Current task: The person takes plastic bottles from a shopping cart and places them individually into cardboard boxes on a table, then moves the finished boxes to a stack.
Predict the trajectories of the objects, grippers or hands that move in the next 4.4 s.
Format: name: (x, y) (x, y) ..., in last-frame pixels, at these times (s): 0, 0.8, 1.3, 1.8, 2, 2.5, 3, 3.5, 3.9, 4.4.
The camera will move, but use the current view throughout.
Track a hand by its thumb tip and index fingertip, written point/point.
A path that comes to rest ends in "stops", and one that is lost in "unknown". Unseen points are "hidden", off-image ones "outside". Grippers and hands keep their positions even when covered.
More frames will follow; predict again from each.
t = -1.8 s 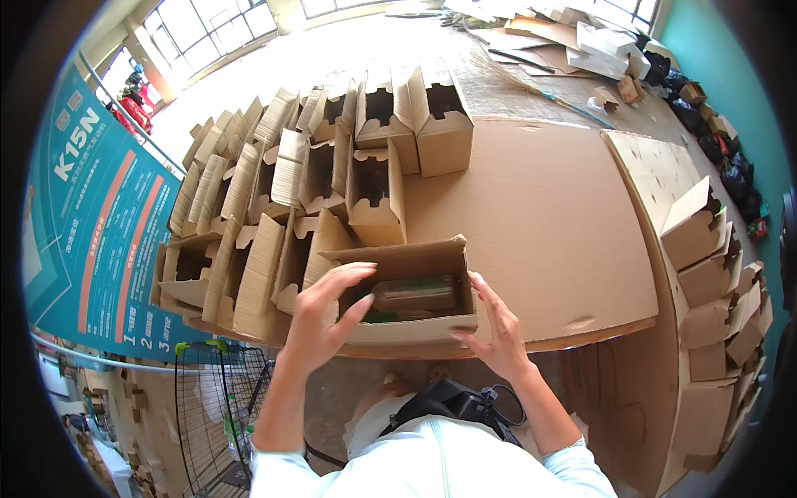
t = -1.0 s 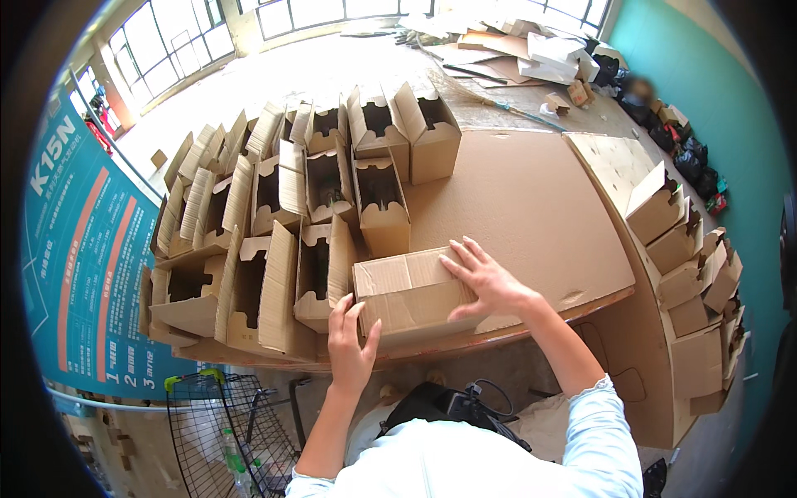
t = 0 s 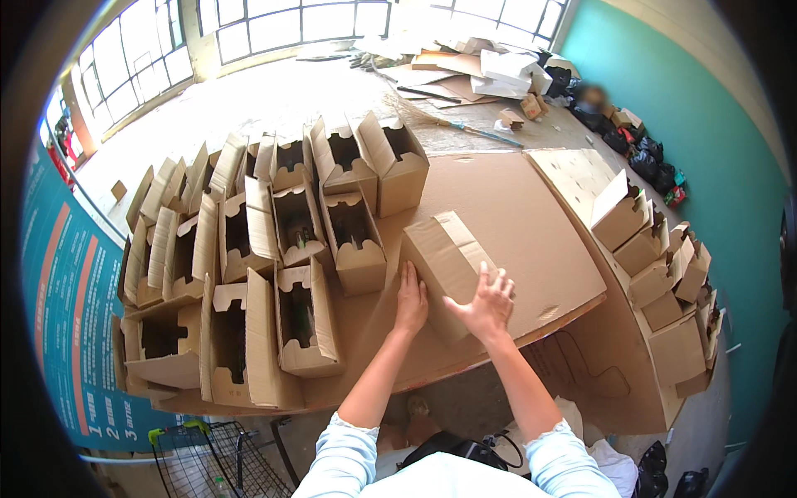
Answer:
medium brown cardboard box: (451, 271) (417, 230) (424, 228) stops
small brown cardboard box: (691, 264) (691, 264) (691, 264) (703, 276) (713, 244) (527, 308) (406, 348) (460, 314) (465, 319) (420, 332)
left hand: (425, 284)/(408, 263) (427, 384)/(427, 370) (464, 363)/(468, 336) (468, 364)/(472, 335) (471, 363)/(476, 334) (445, 392)/(442, 377) outside outside outside outside
right hand: (447, 301)/(487, 262) (425, 255)/(450, 228) (640, 247)/(648, 240) (698, 277)/(697, 281) (709, 259)/(711, 260) (567, 317)/(565, 305) (454, 356)/(446, 344) (500, 329)/(499, 301) (494, 340)/(501, 318) (443, 369)/(444, 355)

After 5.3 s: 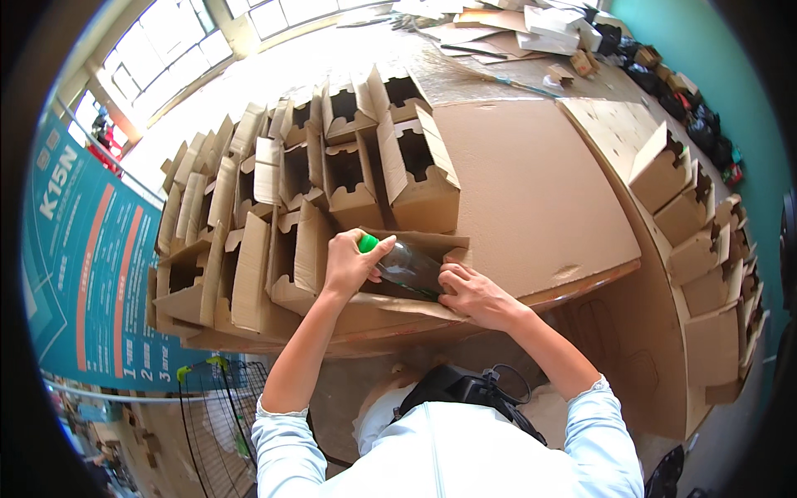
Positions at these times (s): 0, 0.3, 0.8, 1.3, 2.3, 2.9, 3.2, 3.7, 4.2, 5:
small brown cardboard box: (411, 276) (413, 272) (410, 272) (413, 273) (410, 277) (500, 168) (449, 112) (442, 100) stops
large brown cardboard box: (660, 168) (660, 168) (660, 168) (660, 168) (660, 168) (660, 168) (660, 168) (660, 168) (661, 161) (446, 276)
clear bottle with green cap: (402, 265) (410, 276) (420, 287) hidden hidden hidden hidden hidden hidden hidden
left hand: (397, 243)/(378, 254) (389, 262)/(378, 261) (384, 283)/(388, 276) (373, 284)/(369, 270) (392, 311)/(373, 274) (503, 254)/(500, 221) (459, 306)/(451, 278) (448, 309)/(445, 280) (448, 303)/(444, 276) (393, 367)/(392, 349)
right hand: (456, 312)/(452, 303) (458, 312)/(456, 305) (461, 311)/(450, 276) (455, 283)/(470, 245) (450, 305)/(425, 260) (496, 194)/(512, 164) (433, 126)/(454, 105) (540, 124)/(549, 101) (648, 161)/(654, 163) (520, 319)/(505, 306)

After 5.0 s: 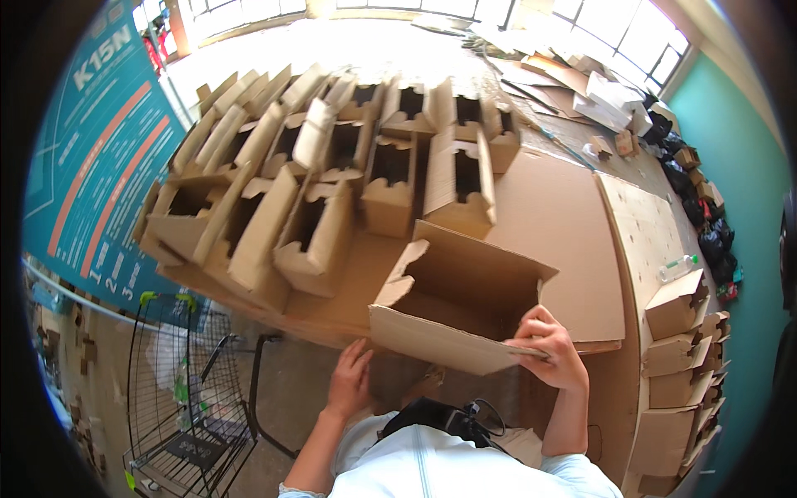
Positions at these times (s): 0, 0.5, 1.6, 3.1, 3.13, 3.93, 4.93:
large brown cardboard box: (458, 299) (384, 280) (477, 284) (396, 283) (392, 281) (405, 260) (426, 298)
clear bottle with green cap: hidden (162, 415) (195, 422) (413, 280) (402, 286) hidden hidden
left hand: (366, 368)/(371, 350) (244, 394)/(242, 384) (214, 422)/(208, 413) (391, 303)/(408, 260) (383, 307)/(404, 266) (332, 286)/(334, 277) (191, 389)/(188, 389)
right hand: (513, 359)/(505, 343) (468, 321)/(464, 308) (541, 291)/(539, 282) (449, 343)/(434, 319) (446, 342)/(432, 318) (470, 325)/(450, 300) (494, 302)/(501, 291)

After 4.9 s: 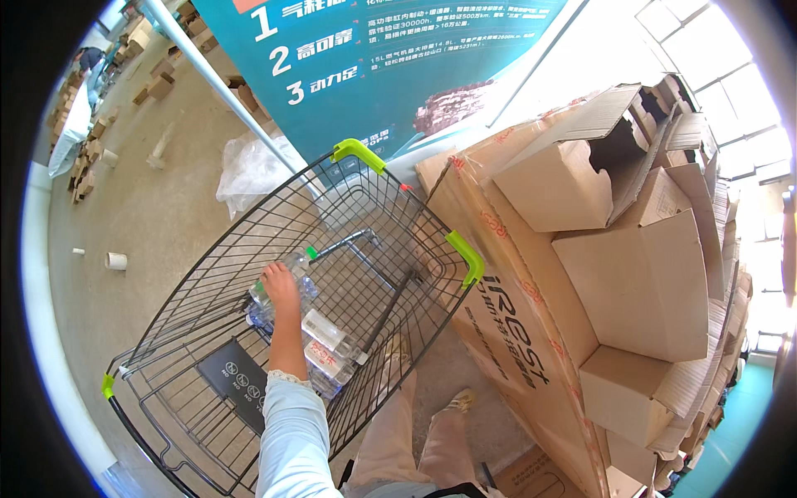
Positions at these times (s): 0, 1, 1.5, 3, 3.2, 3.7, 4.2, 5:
large brown cardboard box: (635, 461) (637, 461) (656, 454) (670, 462) (674, 463) (662, 444) (653, 446) (655, 448)
clear bottle with green label: (281, 274) (286, 273) (262, 360) (659, 451) (673, 456) (673, 456) hidden hidden
left hand: (281, 273)/(276, 267) (284, 296)/(270, 271) (260, 375)/(262, 357) (652, 450)/(657, 440) (691, 456)/(701, 426) (652, 436)/(663, 426) (652, 432)/(658, 424) (607, 437)/(624, 420)
right hand: (646, 489)/(650, 483) (644, 484)/(651, 476) (642, 481)/(653, 464) (634, 483)/(663, 481) (643, 486)/(664, 478) (649, 460)/(673, 453) (646, 455)/(667, 437) (628, 472)/(664, 442)

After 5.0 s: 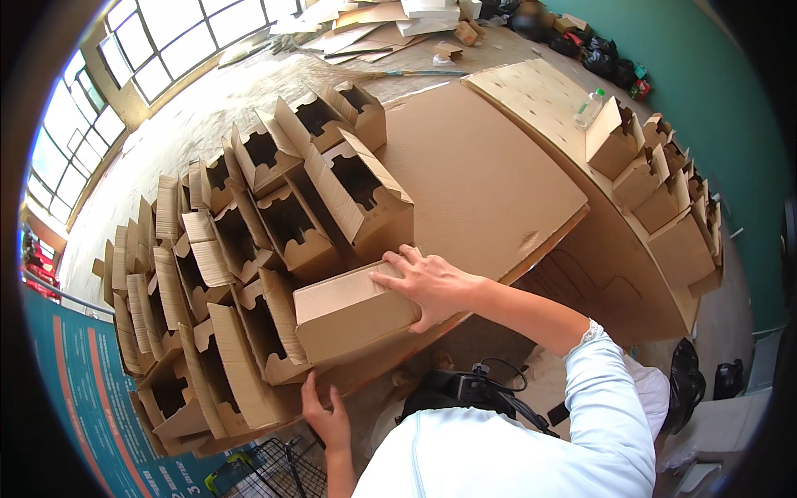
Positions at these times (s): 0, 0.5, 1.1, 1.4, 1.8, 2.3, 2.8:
large brown cardboard box: (361, 314) (421, 293) (465, 212) (435, 162) (413, 149) (420, 153) (420, 153)
left hand: (333, 390)/(317, 372) (389, 351)/(361, 323) (446, 251)/(423, 224) (443, 249)/(431, 226) (439, 315)/(431, 307) (432, 331)/(422, 319) (391, 356)/(373, 334)
right hand: (417, 324)/(376, 273) (470, 326)/(458, 264) (477, 249)/(503, 200) (425, 191)/(455, 152) (389, 179)/(420, 139) (475, 240)/(476, 204) (516, 238)/(514, 212)

